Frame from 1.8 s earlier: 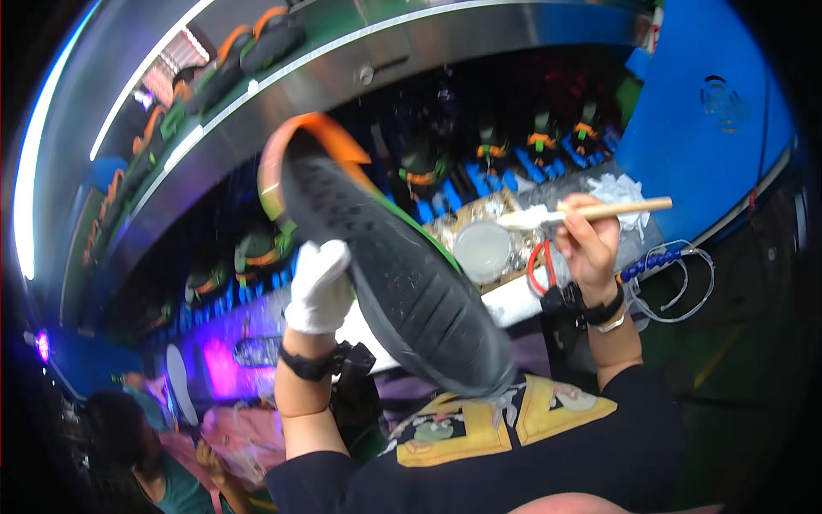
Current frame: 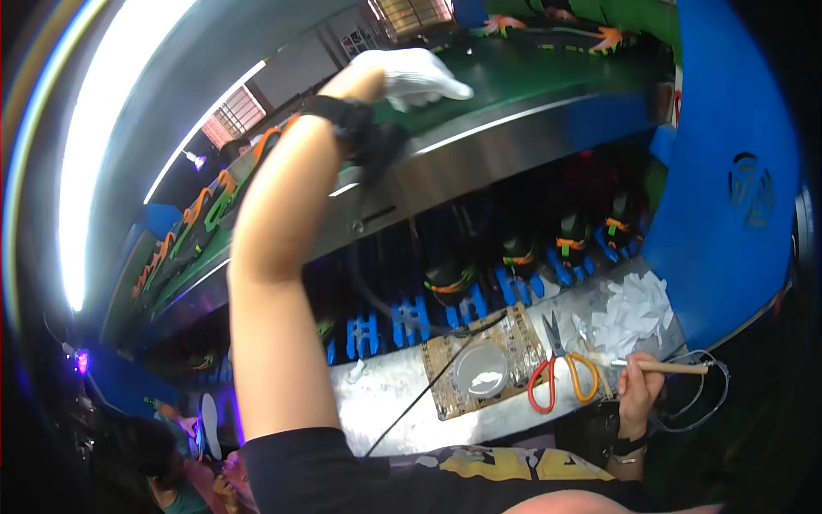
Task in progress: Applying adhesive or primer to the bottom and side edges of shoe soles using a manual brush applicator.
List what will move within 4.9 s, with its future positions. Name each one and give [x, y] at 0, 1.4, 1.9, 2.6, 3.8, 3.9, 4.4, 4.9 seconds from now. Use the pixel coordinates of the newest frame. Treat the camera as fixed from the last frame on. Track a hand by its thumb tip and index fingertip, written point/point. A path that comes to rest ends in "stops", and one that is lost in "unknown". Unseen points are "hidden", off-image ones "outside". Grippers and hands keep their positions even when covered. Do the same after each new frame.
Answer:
wooden-handled brush: [649, 366] [605, 384] [542, 361] [497, 403] [500, 400] [495, 408] [511, 357] [502, 384]
black shoe sole with orange and green trim: hidden [243, 268] [358, 401] [341, 346] [398, 360] [401, 359] [417, 373] [419, 371]
left hand: [466, 97]/[444, 91] [223, 291]/[243, 266] [337, 392]/[368, 369] [378, 379]/[359, 351] [388, 337]/[410, 327] [392, 339]/[408, 325] [420, 360]/[429, 334] [423, 353]/[429, 334]
right hand: [633, 361]/[631, 358] [590, 383]/[588, 377] [510, 370]/[512, 365] [465, 406]/[462, 399] [461, 405]/[455, 400] [456, 410]/[452, 407] [463, 353]/[464, 353] [456, 363]/[455, 362]

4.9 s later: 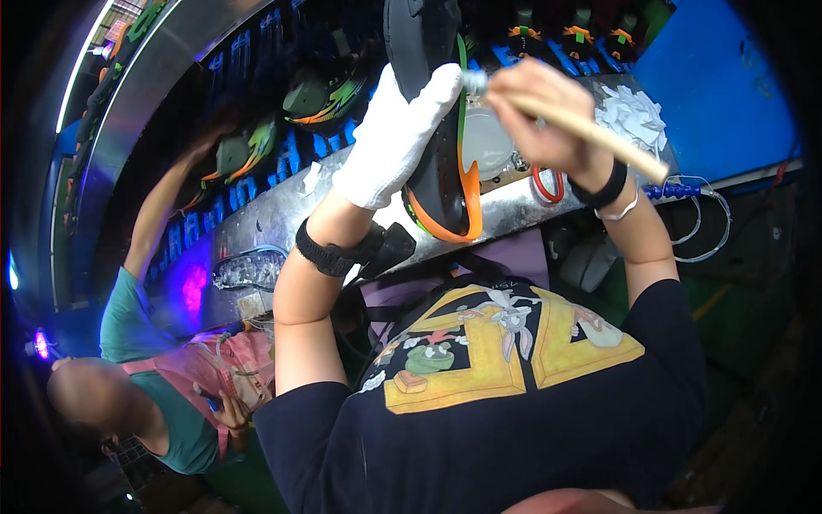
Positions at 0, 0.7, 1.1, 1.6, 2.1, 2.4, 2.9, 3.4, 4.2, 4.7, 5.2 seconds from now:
wooden-handled brush: [565, 120] [669, 171] [711, 235] [665, 183] [637, 162] [644, 181] [581, 132] [562, 139] [538, 152] [486, 175] [519, 160]
black shoe sole with orange and green trim: [434, 116] [518, 58] hidden hidden hidden hidden hidden hidden hidden hidden hidden
black shoe sole with orange and green trim: hidden hidden hidden hidden hidden hidden [149, 200] [253, 205] [271, 131] [260, 116] [329, 129]
left hand: [452, 74]/[440, 71] [528, 27]/[523, 40] unknown
right hand: [494, 94]/[495, 90] [637, 175]/[638, 167] [695, 224]/[696, 214] [637, 179]/[635, 167] [605, 161]/[603, 150] [613, 176]/[611, 164] [555, 133]/[547, 127] [523, 145]/[521, 136] [486, 166]/[481, 146] [423, 209]/[420, 197] [451, 182]/[448, 170]

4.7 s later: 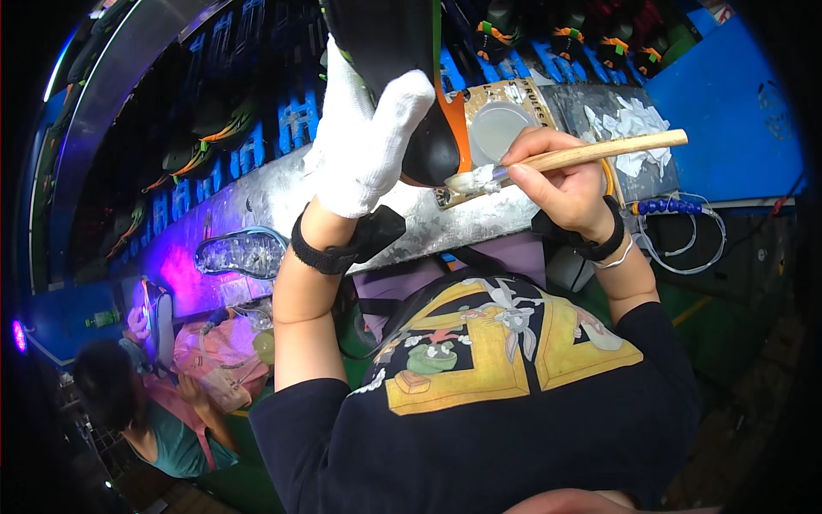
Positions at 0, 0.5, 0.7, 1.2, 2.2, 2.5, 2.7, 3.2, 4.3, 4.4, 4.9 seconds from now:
wooden-handled brush: [565, 157] [579, 150] [584, 147] [591, 159] [695, 269] [686, 255] [686, 235] [665, 201] [582, 137] [582, 135] [633, 115]
black shoe sole with orange and green trim: [401, 64] [432, 95] [439, 102] [450, 108] hidden hidden hidden hidden hidden hidden hidden
black shoe sole with orange and green trim: hidden hidden hidden hidden hidden hidden hidden hidden [339, 215] [347, 213] [409, 246]
left hand: [419, 80]/[376, 17] [435, 70]/[417, 32] [434, 71]/[430, 47] [451, 75]/[457, 61] unknown
right hand: [511, 176]/[508, 166] [522, 159]/[521, 149] [522, 145]/[522, 139] [526, 146]/[527, 139] [687, 247]/[690, 240] [674, 234]/[676, 227] [669, 215]/[672, 206] [636, 180]/[639, 172] [540, 145]/[540, 143] [544, 143]/[545, 141] [562, 112]/[560, 96]

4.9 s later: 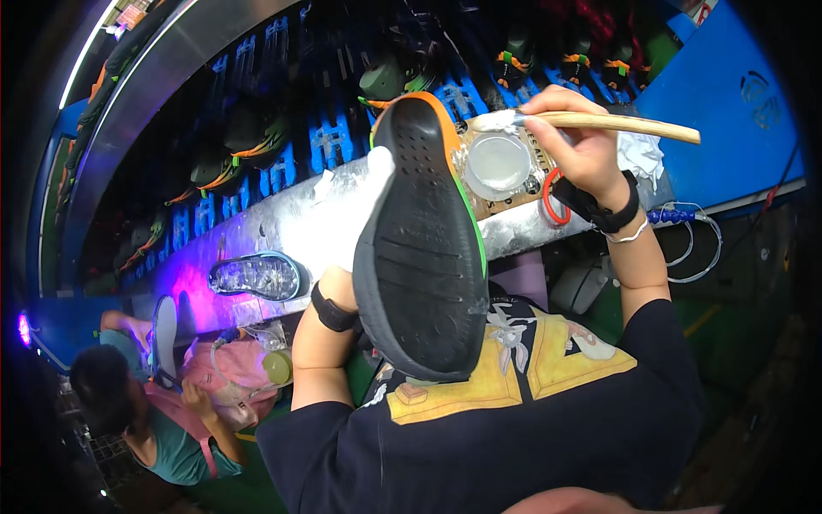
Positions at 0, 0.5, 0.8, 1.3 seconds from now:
wooden-handled brush: [584, 121] [560, 102] [565, 100] [567, 108]
black shoe sole with orange and green trim: [421, 238] [453, 265] [450, 265] [453, 251]
left hand: [384, 174]/[423, 164] [408, 195]/[438, 184] [423, 182]/[445, 175] [430, 172]/[448, 168]
right hand: [529, 128]/[527, 116] [502, 109]/[500, 102] [512, 108]/[508, 101] [521, 132]/[519, 126]

